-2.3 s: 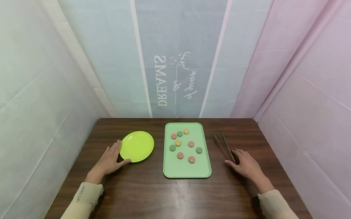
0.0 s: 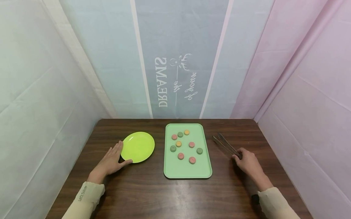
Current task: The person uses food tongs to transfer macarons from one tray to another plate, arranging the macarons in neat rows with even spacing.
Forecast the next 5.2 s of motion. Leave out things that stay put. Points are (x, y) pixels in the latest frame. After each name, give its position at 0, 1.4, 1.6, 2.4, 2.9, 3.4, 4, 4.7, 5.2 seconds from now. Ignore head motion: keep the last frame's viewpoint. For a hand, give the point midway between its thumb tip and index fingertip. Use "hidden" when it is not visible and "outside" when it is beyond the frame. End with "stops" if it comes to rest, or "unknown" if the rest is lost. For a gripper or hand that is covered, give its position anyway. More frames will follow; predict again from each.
metal food tongs: (228, 146) (222, 142) (221, 141) (212, 139) (209, 138) (205, 138) (203, 137) stops
right hand: (239, 157) (233, 147) (231, 146) (223, 144) (218, 143) (214, 142) (212, 141) stops

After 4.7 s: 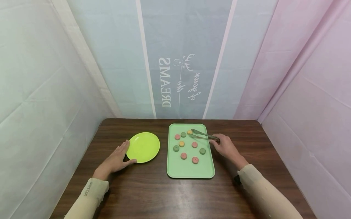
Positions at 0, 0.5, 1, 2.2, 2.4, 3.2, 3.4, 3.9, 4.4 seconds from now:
metal food tongs: (205, 136) (204, 136) (204, 137) (203, 136) (202, 136) (198, 136) (196, 136) (193, 137) (190, 137)
yellow macaron: (190, 132) (190, 132) (189, 133) (188, 132) (188, 131) (183, 132) (182, 132) (179, 133) (175, 134)
right hand: (213, 140) (213, 140) (212, 140) (212, 139) (211, 139) (207, 140) (206, 140) (203, 141) (200, 141)

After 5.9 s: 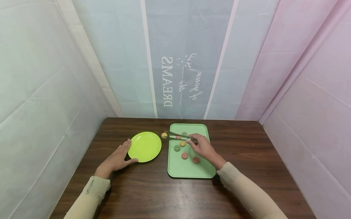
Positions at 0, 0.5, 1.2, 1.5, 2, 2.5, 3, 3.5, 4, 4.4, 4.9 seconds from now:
metal food tongs: (180, 137) (176, 138) (173, 135) (171, 135) (168, 137) (165, 137) (163, 138) (160, 137) (158, 137) (157, 137) (155, 138)
yellow macaron: (165, 135) (160, 137) (157, 134) (156, 134) (153, 136) (150, 137) (148, 138) (146, 138) (144, 138) stops
right hand: (189, 141) (185, 142) (182, 138) (179, 138) (177, 140) (174, 140) (171, 140) (169, 139) (166, 139) (165, 139) (163, 139)

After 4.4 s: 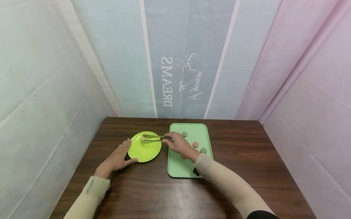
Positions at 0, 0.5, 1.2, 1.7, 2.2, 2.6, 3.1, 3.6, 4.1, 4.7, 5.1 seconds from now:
metal food tongs: (157, 138) (155, 139) (154, 140) (154, 139) (154, 139) (157, 136) (163, 135) (170, 134) (177, 134) (184, 134) (188, 134)
right hand: (165, 140) (163, 140) (162, 141) (161, 140) (161, 140) (165, 138) (171, 137) (178, 137) (185, 137) (193, 137) (197, 138)

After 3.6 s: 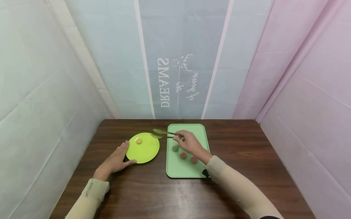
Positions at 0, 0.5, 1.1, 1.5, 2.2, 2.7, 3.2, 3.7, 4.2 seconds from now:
metal food tongs: (168, 134) (174, 134) (182, 134) (185, 135) (193, 136) (196, 136) stops
right hand: (175, 138) (182, 137) (190, 137) (194, 138) (201, 139) (204, 139) stops

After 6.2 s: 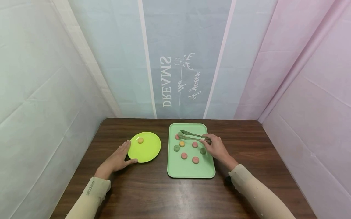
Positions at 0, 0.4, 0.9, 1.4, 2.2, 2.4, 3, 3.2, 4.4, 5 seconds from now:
metal food tongs: (194, 136) (192, 136) (190, 136) (188, 137) (183, 137) (181, 137) (176, 136) (175, 136) (167, 136) (165, 137)
green macaron: (180, 134) (178, 134) (175, 135) (173, 135) (167, 136) (165, 135) (160, 135) (159, 135) (153, 136) (150, 137)
right hand: (203, 140) (201, 140) (200, 140) (197, 141) (191, 141) (189, 140) (184, 139) (183, 139) (176, 138) (173, 138)

